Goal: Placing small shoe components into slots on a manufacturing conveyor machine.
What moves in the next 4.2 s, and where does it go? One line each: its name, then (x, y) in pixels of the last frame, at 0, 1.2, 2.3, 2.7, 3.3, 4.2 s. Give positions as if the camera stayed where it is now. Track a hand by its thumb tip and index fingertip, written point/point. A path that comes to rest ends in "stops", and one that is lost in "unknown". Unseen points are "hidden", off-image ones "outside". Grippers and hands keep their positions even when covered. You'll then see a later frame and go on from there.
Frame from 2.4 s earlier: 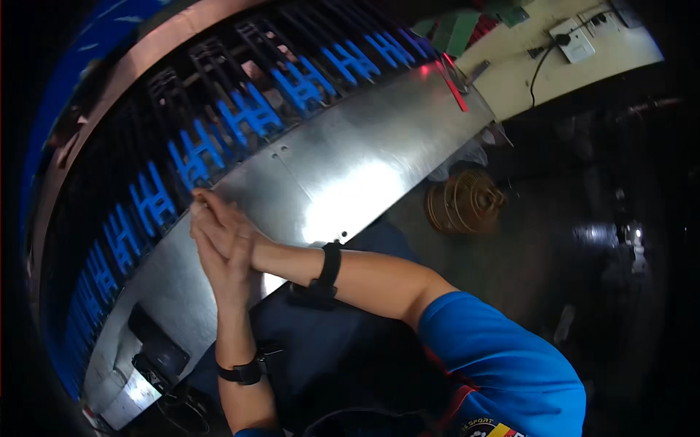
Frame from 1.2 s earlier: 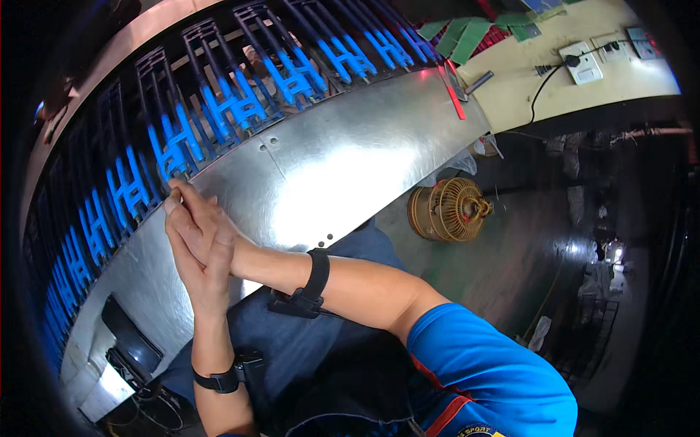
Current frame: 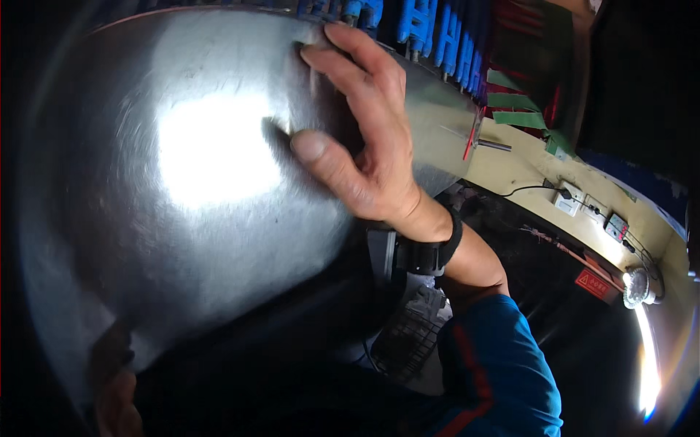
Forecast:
left hand: outside/(128, 348) outside (131, 412)/(112, 399) unknown
right hand: (292, 148)/(311, 65) (226, 372)/(182, 294) (285, 202)/(306, 160) (291, 207)/(307, 168) (306, 174)/(327, 137) (317, 156)/(338, 124)

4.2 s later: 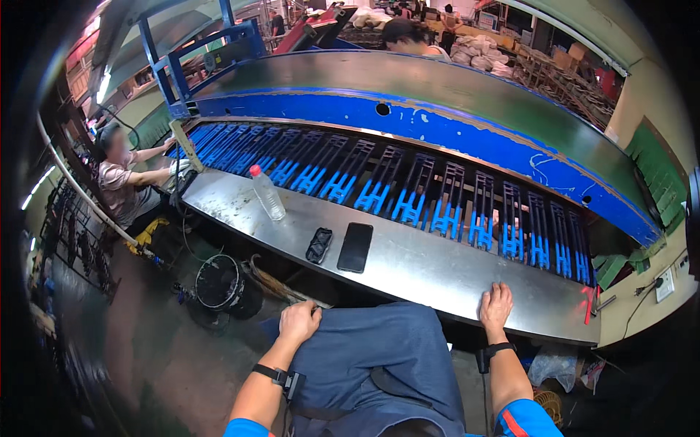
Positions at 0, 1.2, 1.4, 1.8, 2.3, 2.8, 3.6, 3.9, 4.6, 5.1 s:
left hand: (320, 310)/(314, 308) (318, 310)/(314, 307) (313, 310)/(309, 308) (340, 304)/(337, 301) (396, 308)/(393, 304) (374, 300)/(373, 293) (404, 305)/(403, 297) (419, 326)/(421, 319) (416, 323)/(418, 317) (415, 320)/(415, 319)
right hand: (488, 294)/(496, 285) (487, 296)/(496, 286) (484, 293)/(493, 284) (483, 294)/(494, 283) (482, 293)/(484, 287) (438, 333)/(451, 311) (448, 321)/(454, 313) (446, 322)/(452, 313) (446, 331)/(456, 317) (449, 329)/(455, 317)

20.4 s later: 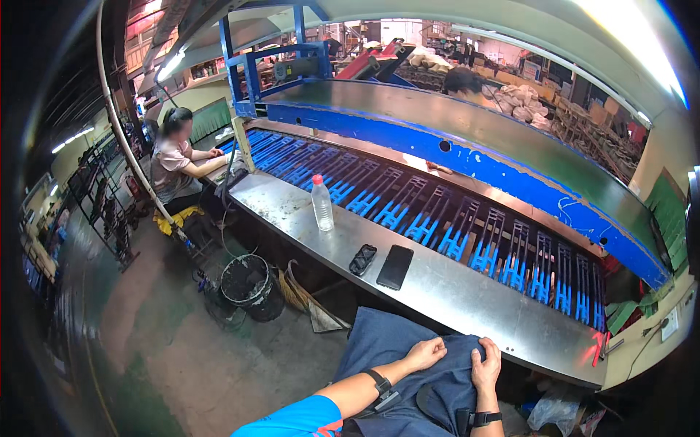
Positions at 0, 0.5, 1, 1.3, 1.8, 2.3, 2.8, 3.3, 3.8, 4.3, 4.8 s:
left hand: (447, 350)/(441, 349) (447, 350)/(441, 349) (446, 352)/(440, 351) (445, 353)/(439, 352) (445, 352)/(438, 352) (441, 351)/(435, 351) (441, 351)/(436, 351) (441, 349)/(438, 351) (434, 348)/(436, 350) stops

